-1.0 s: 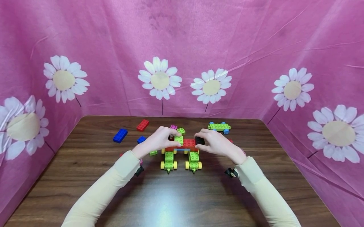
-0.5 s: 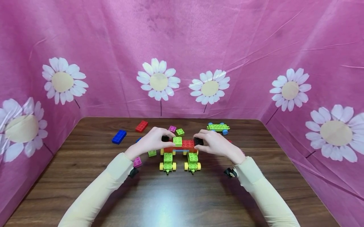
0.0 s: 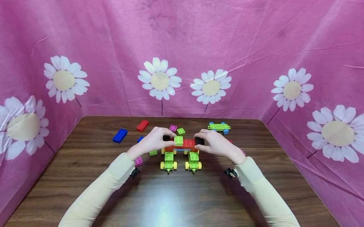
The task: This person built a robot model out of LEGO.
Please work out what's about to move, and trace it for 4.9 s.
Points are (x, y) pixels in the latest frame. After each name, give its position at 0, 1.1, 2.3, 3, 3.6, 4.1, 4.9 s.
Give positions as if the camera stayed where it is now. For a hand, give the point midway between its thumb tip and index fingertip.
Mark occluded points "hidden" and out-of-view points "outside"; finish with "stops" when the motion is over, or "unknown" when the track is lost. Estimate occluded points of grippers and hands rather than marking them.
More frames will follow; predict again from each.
pink square brick: (173, 128) (173, 128) (173, 128) (173, 128) (173, 128) (184, 130) (204, 138)
right hand: (198, 144) (198, 144) (195, 144) (200, 128) (182, 133) (191, 138) (209, 148)

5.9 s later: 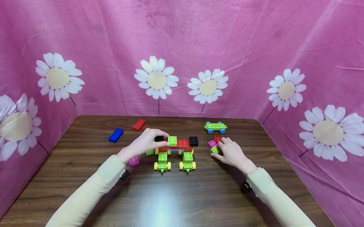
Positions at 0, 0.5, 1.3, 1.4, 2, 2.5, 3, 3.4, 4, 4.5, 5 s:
lime green square brick: (215, 150) (214, 147) (205, 132) (203, 131) (189, 134) (183, 140) stops
right hand: (220, 154) (219, 150) (210, 134) (208, 133) (192, 135) (186, 142) (184, 143) stops

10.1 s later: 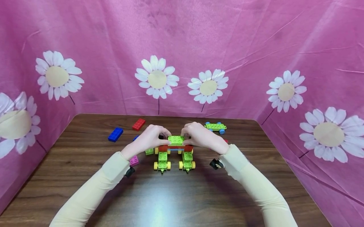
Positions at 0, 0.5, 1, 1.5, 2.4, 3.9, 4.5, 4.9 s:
blue rectangular brick: (115, 134) (115, 134) (115, 134) (116, 134) (117, 134) (156, 125) (172, 135) (176, 137)
left hand: (174, 141) (174, 141) (173, 141) (142, 124) (116, 139) (155, 126) (171, 136) (175, 138)

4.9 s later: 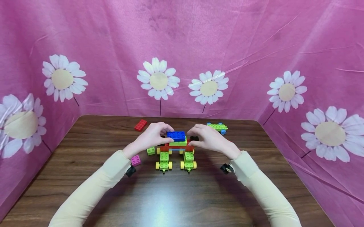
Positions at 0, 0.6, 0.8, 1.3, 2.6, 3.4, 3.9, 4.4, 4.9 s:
left hand: (176, 138) (178, 138) (178, 138) (175, 137) (176, 137) (176, 138) (175, 138) (158, 134) (144, 138)

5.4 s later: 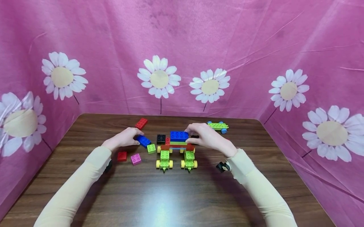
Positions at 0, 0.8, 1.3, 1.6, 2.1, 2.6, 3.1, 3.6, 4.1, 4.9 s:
blue rectangular brick: (143, 140) (139, 140) (140, 129) (145, 125) (162, 123) (175, 131) (179, 133) stops
left hand: (143, 140) (137, 140) (137, 130) (142, 125) (159, 123) (173, 129) (177, 132) stops

